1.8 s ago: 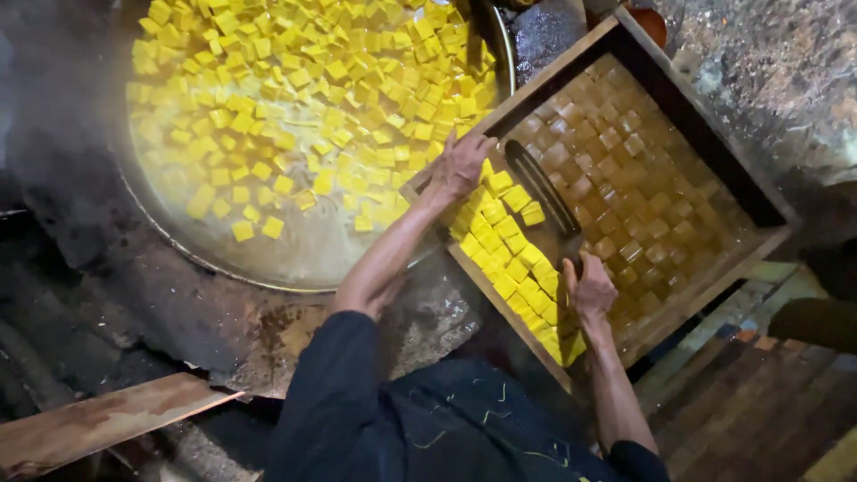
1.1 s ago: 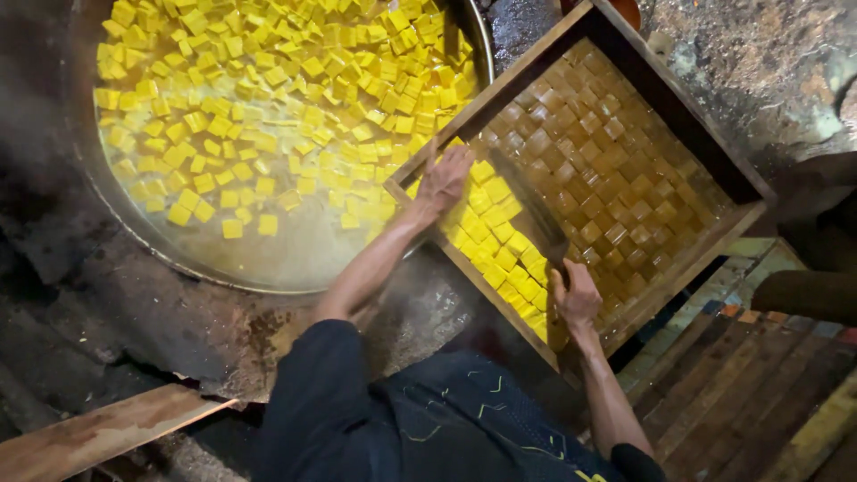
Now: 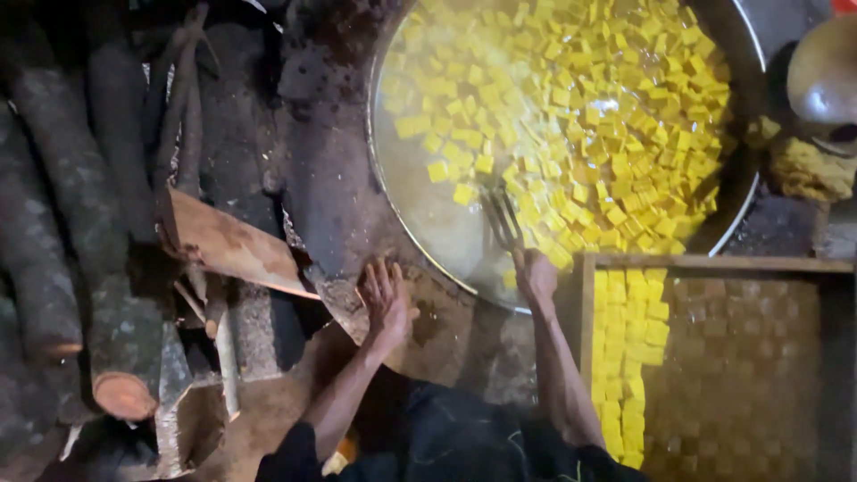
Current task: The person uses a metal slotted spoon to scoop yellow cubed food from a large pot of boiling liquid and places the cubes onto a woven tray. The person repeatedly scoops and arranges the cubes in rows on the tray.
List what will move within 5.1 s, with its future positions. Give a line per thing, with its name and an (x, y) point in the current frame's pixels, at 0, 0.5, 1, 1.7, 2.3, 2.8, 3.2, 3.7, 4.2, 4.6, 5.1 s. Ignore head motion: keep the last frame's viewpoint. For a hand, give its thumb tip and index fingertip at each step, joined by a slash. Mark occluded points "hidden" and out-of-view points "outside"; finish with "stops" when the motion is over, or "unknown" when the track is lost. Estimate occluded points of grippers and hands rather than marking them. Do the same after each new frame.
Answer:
metal slotted spoon: (503, 218) (470, 162) (478, 202) (484, 161) (481, 208) (472, 243) (445, 213) (592, 301) (663, 471) (675, 475) outside
bunch of yellow food cubes: hidden hidden (473, 182) (480, 135) (476, 192) (462, 226) (430, 187) (588, 265) (668, 429) (638, 372) hidden
left hand: (418, 312)/(395, 266) (415, 311)/(390, 264) (415, 309)/(391, 263) (415, 306)/(393, 256) (413, 307)/(390, 258) (414, 309)/(390, 261) (413, 308)/(389, 260) (432, 301)/(415, 261) (600, 358)/(617, 337) (623, 377)/(649, 369) (623, 366)/(637, 369)
right hand: (513, 251)/(523, 259) (479, 188)/(486, 192) (495, 249)/(495, 254) (488, 197)/(492, 205) (499, 246)/(501, 253) (499, 280)/(509, 280) (469, 252)/(473, 252) (608, 371)/(610, 362) outside outside outside

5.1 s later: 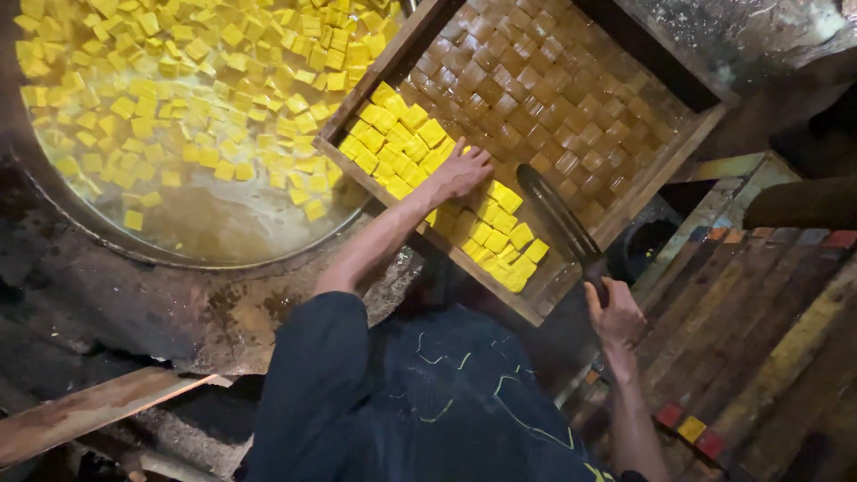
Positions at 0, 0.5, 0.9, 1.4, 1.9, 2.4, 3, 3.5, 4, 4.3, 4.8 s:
metal slotted spoon: (564, 222) (526, 169) (259, 188) (206, 171) (173, 170) (32, 109) (282, 189) (267, 141) (195, 161) (249, 186) (200, 198)
bunch of yellow food cubes: hidden hidden hidden hidden hidden hidden hidden hidden (178, 140) (269, 178) (181, 182)
left hand: (473, 175)/(487, 166) (449, 215)/(465, 197) (265, 293)/(206, 284) (262, 293)/(202, 279) (267, 293)/(207, 280) (273, 294)/(216, 282) (276, 295)/(217, 281) (273, 295)/(217, 282) (269, 296)/(213, 282) (271, 296)/(216, 282) (274, 301)/(218, 285)
right hand: (586, 280)/(603, 275) (540, 244)/(550, 243) (309, 209)/(326, 213) (236, 179)/(262, 190) (223, 186)/(240, 190) (117, 136)/(147, 136) (324, 211)/(343, 206) (293, 166)/(308, 157) (246, 184)/(257, 183) (296, 204)/(308, 197) (227, 209)/(240, 210)

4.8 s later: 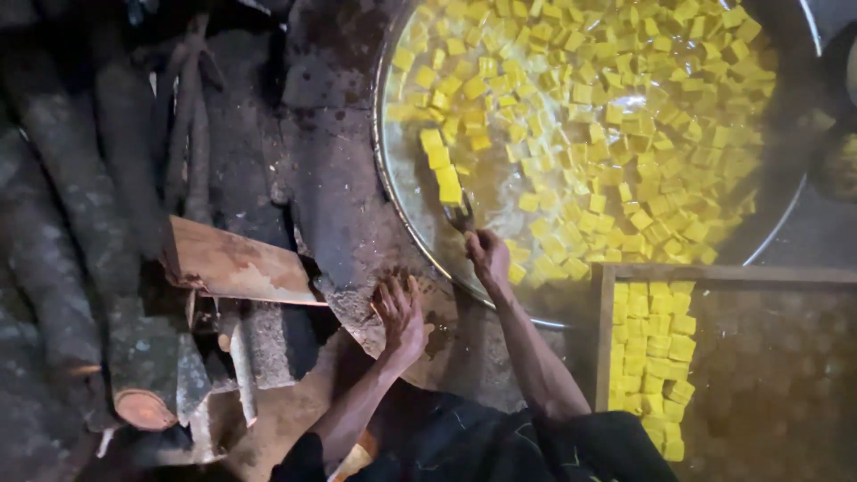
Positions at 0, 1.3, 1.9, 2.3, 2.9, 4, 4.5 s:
metal slotted spoon: (455, 204) outside outside outside (785, 477) (493, 139) (493, 148)
bunch of yellow food cubes: (441, 166) outside (701, 479) hidden hidden hidden hidden
left hand: (429, 326)/(407, 278) (652, 356)/(662, 353) (687, 458)/(705, 461) (682, 476)/(703, 481) outside (433, 293)/(402, 241) (437, 291)/(408, 239)
right hand: (469, 233)/(470, 236) outside outside outside outside (509, 161)/(519, 167) (503, 166)/(513, 171)

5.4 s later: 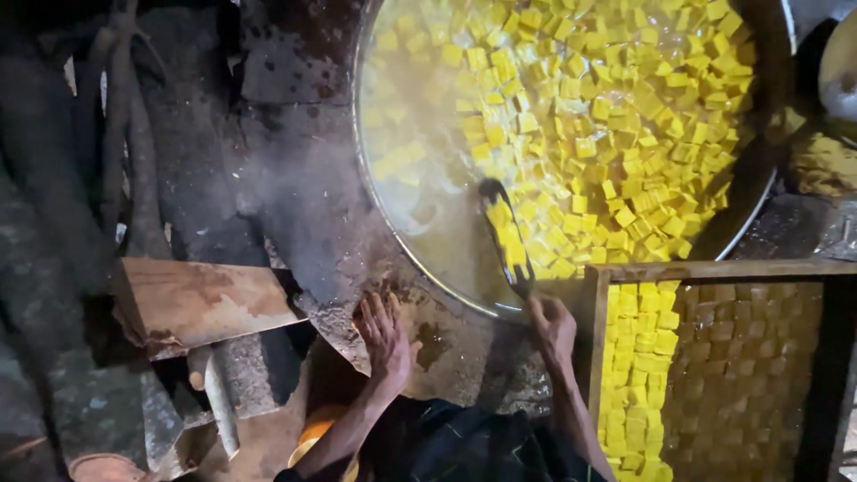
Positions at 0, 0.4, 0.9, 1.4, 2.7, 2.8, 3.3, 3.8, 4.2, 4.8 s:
metal slotted spoon: (512, 249) (501, 201) (538, 183) (706, 393) (658, 347) (571, 304) (490, 216) (423, 153) (485, 209) (514, 131)
bunch of yellow food cubes: (506, 233) (485, 169) (525, 142) (693, 342) (663, 300) stops
bunch of yellow food cubes: hidden hidden hidden hidden hidden hidden hidden (398, 105) (480, 177) (516, 82)
left hand: (421, 345)/(390, 297) (421, 345)/(391, 294) (422, 337)/(397, 289) (496, 317)/(490, 283) (521, 326)/(524, 298) (453, 298)/(437, 268) (403, 315)/(374, 267) (397, 310)/(366, 261) (400, 309)/(371, 260) (401, 311)/(373, 262)
right hand: (532, 298)/(538, 303) (520, 243)/(526, 243) (554, 260)/(548, 254) (693, 447)/(694, 444) (637, 404)/(632, 398) (581, 370)/(584, 363) (503, 252)/(515, 254) (452, 191)/(455, 196) (499, 248)/(503, 253) (523, 203)/(526, 199)

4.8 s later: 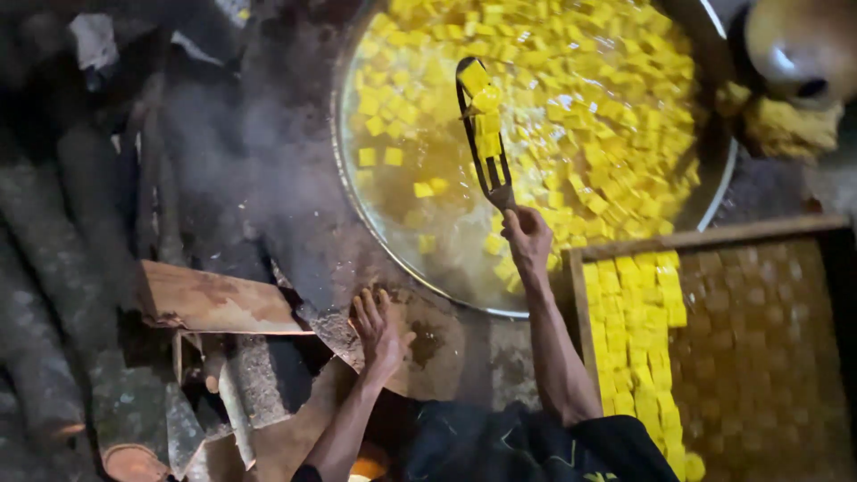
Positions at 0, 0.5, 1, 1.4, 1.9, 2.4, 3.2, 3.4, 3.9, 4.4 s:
metal slotted spoon: (489, 151) (707, 359) (722, 418) (713, 430) (730, 445) (729, 440) (593, 299) (503, 269) (478, 246) (439, 152)
bunch of yellow food cubes: (482, 110) (709, 316) (686, 376) (673, 360) (673, 364) (677, 369) hidden hidden hidden hidden
left hand: (416, 335)/(382, 290) (435, 315)/(415, 282) (623, 340)/(634, 314) (659, 334)/(677, 331) (681, 339)/(689, 334) (694, 343)/(709, 338) (435, 301)/(423, 281) (423, 325)/(394, 284) (416, 316)/(386, 274) (416, 317)/(387, 274)
right hand: (510, 214)/(513, 210) (710, 430)/(721, 427) outside outside outside outside (605, 374)/(604, 366) (543, 329)/(547, 319) (496, 278)/(509, 280) (452, 201)/(457, 205)

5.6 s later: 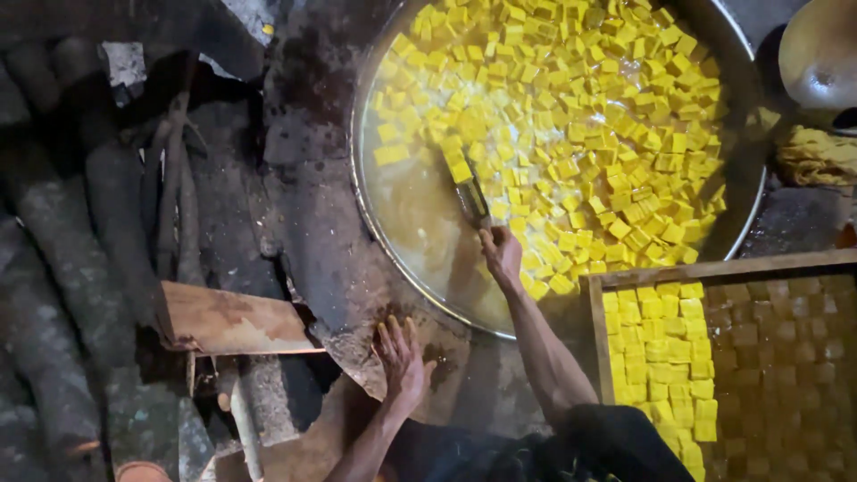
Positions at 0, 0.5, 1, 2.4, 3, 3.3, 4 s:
metal slotted spoon: (469, 191) (482, 228) (415, 200) outside outside outside outside
bunch of yellow food cubes: (455, 159) (465, 201) (395, 163) (712, 477) (697, 470) (685, 458) (682, 461)
left hand: (435, 366)/(407, 320) (434, 368)/(406, 325) (438, 367)/(409, 324) (684, 440)/(711, 426) (702, 465)/(728, 471) (698, 463)/(709, 465) (702, 464)/(708, 459)
right hand: (482, 232)/(488, 235) (500, 270)/(509, 271) (433, 229)/(439, 237) outside outside outside outside

